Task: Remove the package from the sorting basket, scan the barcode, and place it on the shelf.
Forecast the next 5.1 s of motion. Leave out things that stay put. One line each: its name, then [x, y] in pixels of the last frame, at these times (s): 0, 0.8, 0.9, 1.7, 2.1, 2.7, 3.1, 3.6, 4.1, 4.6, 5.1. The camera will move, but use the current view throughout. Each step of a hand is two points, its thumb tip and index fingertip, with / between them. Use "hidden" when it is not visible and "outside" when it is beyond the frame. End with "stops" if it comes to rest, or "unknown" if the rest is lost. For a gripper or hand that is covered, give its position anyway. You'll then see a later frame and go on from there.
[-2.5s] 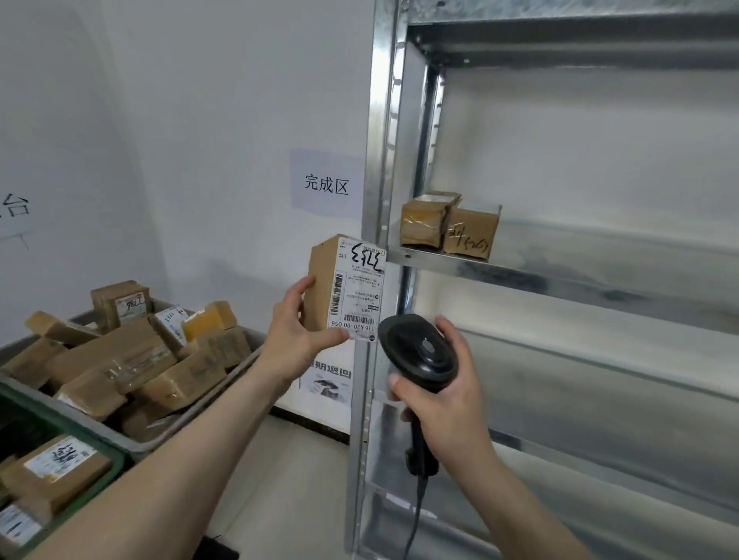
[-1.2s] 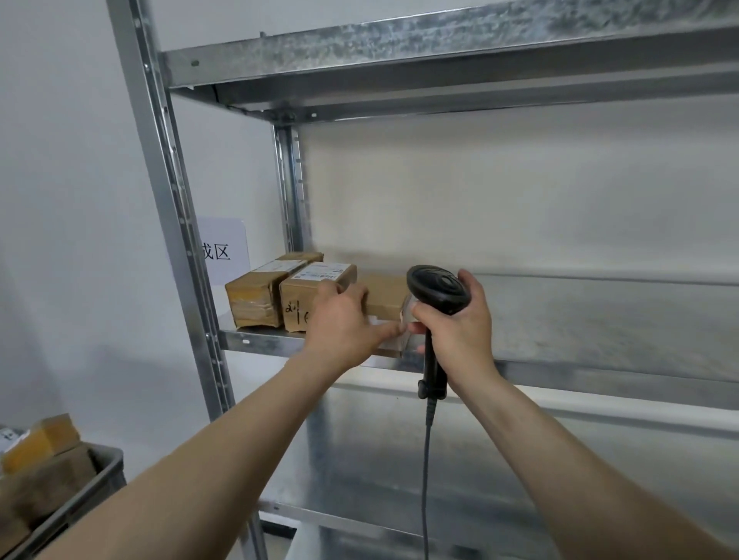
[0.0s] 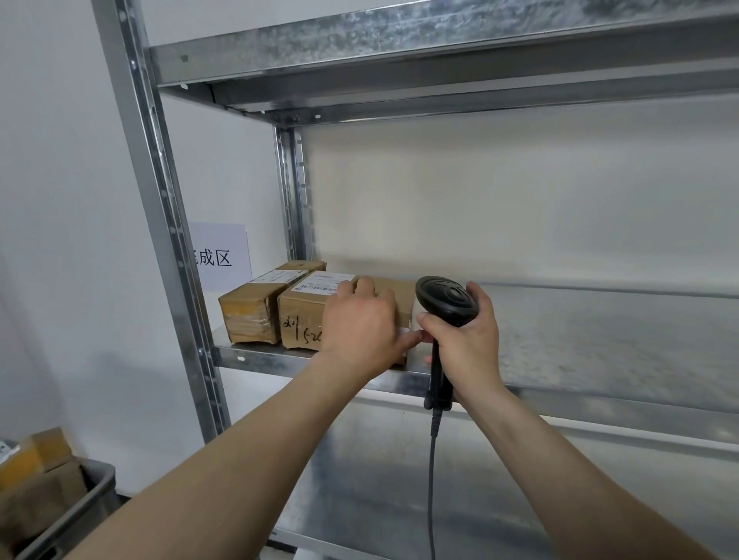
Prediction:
black handheld barcode scanner: [445, 314] [446, 308] [439, 307] [427, 309] [433, 345] [324, 472] outside outside outside outside outside
cardboard box with white tape and label 3753: [396, 309] [399, 307] [394, 307] [379, 312] [373, 317] [373, 317] [373, 317] hidden hidden hidden hidden
left hand: [427, 326]/[377, 308] [396, 294]/[376, 292] [400, 309]/[371, 302] [378, 324]/[357, 282] [355, 361]/[328, 313] [238, 469]/[202, 407] outside outside outside outside outside
right hand: [416, 316]/[463, 283] [417, 311]/[461, 273] [410, 311]/[454, 271] [399, 316]/[443, 275] [401, 359]/[447, 306] [281, 511]/[326, 404] outside/[91, 481] outside outside outside outside

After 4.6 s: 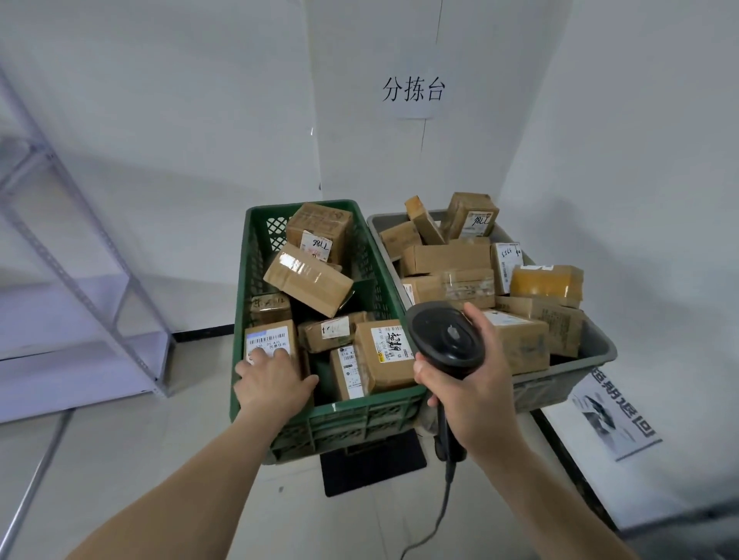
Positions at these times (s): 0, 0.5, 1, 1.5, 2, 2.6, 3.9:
black handheld barcode scanner: [446, 349] [425, 347] [392, 316] [405, 321] [403, 325] [402, 325] [430, 356]
cardboard box with number 4 sticker: [271, 350] [278, 352] [316, 312] [336, 345] [330, 339] [325, 316] [382, 268]
left hand: [318, 375]/[280, 360] [318, 387]/[294, 361] [320, 353]/[309, 309] [339, 364]/[325, 309] [345, 375]/[309, 303] [329, 352]/[288, 287] [372, 324]/[341, 238]
right hand: [411, 366]/[459, 307] [393, 367]/[434, 305] [360, 331]/[406, 277] [369, 329]/[423, 288] [372, 339]/[418, 291] [374, 340]/[419, 289] [386, 374]/[450, 307]

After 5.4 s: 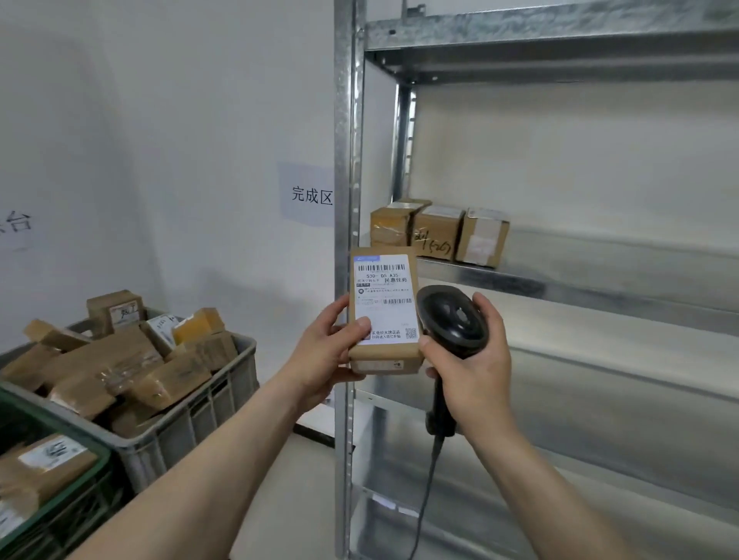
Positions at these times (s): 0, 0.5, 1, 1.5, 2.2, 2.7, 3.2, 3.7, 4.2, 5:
black handheld barcode scanner: [451, 331] [626, 309] [697, 243] [629, 238] [600, 238] [588, 238] [601, 242] [479, 299] [264, 381] [169, 369]
cardboard box with number 4 sticker: [385, 309] [549, 280] [619, 230] [567, 248] [550, 246] [538, 243] [536, 243] [536, 243] hidden hidden
left hand: [373, 322]/[360, 295] [532, 286]/[515, 235] [615, 238]/[586, 190] [573, 249]/[555, 220] [545, 250]/[533, 232] [535, 245]/[525, 230] [508, 264]/[508, 225] [396, 313]/[378, 269] [161, 427]/[129, 379] [48, 453]/outside
right hand: [416, 339]/[465, 288] [588, 312]/[654, 275] [665, 246]/[722, 214] [612, 242]/[644, 213] [583, 239]/[610, 215] [571, 240]/[597, 217] [578, 243]/[613, 218] [448, 314]/[481, 259] [233, 412]/[264, 337] [150, 403]/[162, 335]

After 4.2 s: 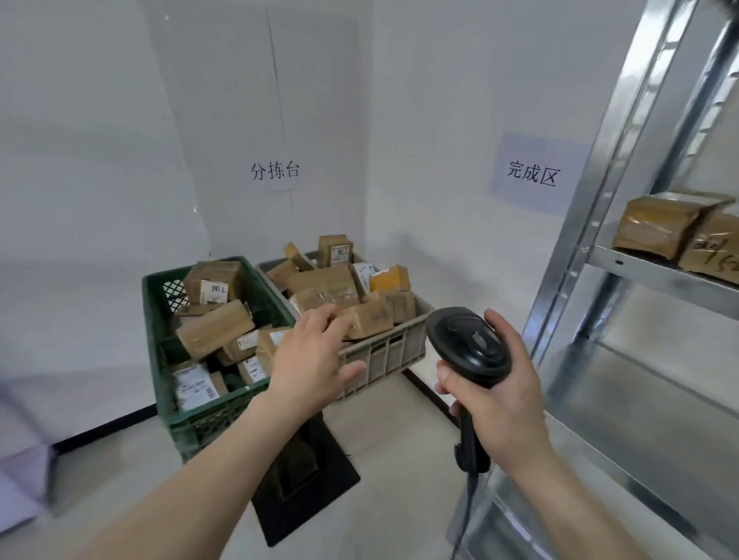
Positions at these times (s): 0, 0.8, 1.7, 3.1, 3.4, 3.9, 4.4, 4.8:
black handheld barcode scanner: [469, 356] [378, 312] [327, 294] [316, 292] [311, 291] [324, 293] [348, 292] [375, 302]
cardboard box with handwritten white and yellow label: [273, 345] [273, 345] [282, 349] [266, 299] [275, 281] [295, 277] [315, 278] [331, 285]
left hand: [366, 357]/[352, 308] [288, 341]/[260, 330] [278, 348]/[261, 350] [251, 313]/[237, 284] [271, 294]/[248, 268] [284, 296]/[267, 263] [305, 299]/[286, 263] [325, 305]/[301, 271]
right hand: [432, 372]/[479, 313] [358, 333]/[380, 281] [308, 301]/[334, 275] [298, 306]/[321, 271] [293, 304]/[317, 271] [308, 311]/[328, 274] [332, 311]/[348, 272] [357, 322]/[377, 277]

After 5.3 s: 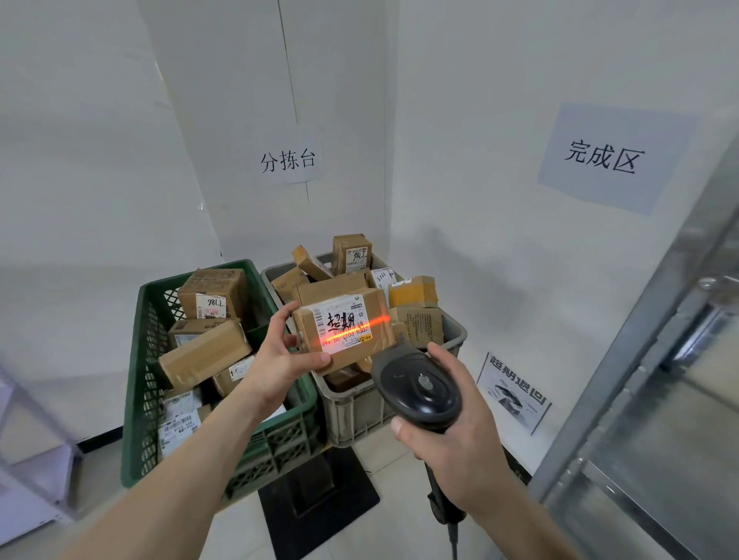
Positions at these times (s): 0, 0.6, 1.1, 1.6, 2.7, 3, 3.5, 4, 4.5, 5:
black handheld barcode scanner: [418, 396] [388, 462] [385, 518] outside outside outside outside outside hidden outside
cardboard box with handwritten white and yellow label: [344, 329] [354, 359] [371, 397] [437, 427] outside outside outside outside outside outside
left hand: [332, 366]/[303, 305] [326, 402]/[311, 326] [343, 443]/[330, 349] [408, 474]/[400, 362] outside/[697, 467] outside/[738, 492] outside/[705, 447] outside/[694, 461] outside/[667, 464] outside/[682, 455]
right hand: [390, 435]/[418, 349] [345, 500]/[400, 398] [332, 557]/[402, 445] outside/[514, 492] outside outside outside outside unknown

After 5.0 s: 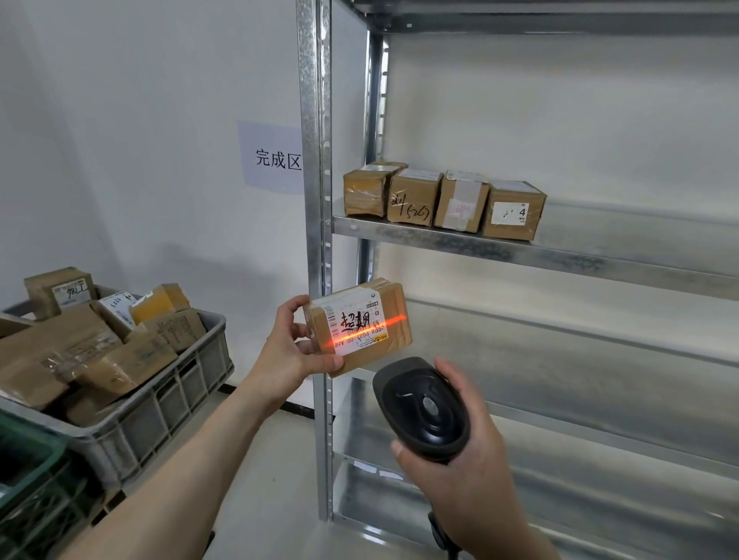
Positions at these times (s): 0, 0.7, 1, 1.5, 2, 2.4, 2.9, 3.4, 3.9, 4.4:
black handheld barcode scanner: [423, 411] [483, 391] [550, 381] [650, 345] [707, 329] [730, 326] [720, 283] [701, 218] [645, 220] [628, 219]
cardboard box with handwritten white and yellow label: [359, 326] [426, 312] [495, 299] [627, 265] [677, 249] [705, 247] [706, 214] [671, 196] [622, 208] [611, 201]
left hand: [342, 365]/[312, 299] [398, 354]/[369, 290] [453, 345]/[417, 278] [559, 311]/[510, 246] [600, 293]/[554, 234] [622, 289]/[574, 231] [646, 260]/[571, 230] [647, 207]/[581, 227] [561, 239]/[551, 239] [551, 233]/[543, 237]
right hand: [387, 461]/[428, 368] [446, 435]/[491, 353] [516, 425]/[556, 340] [603, 384]/[664, 307] [656, 364]/[727, 292] [676, 364]/outside [682, 298]/outside [679, 218]/[714, 181] [629, 221]/[659, 197] [614, 220]/[645, 201]

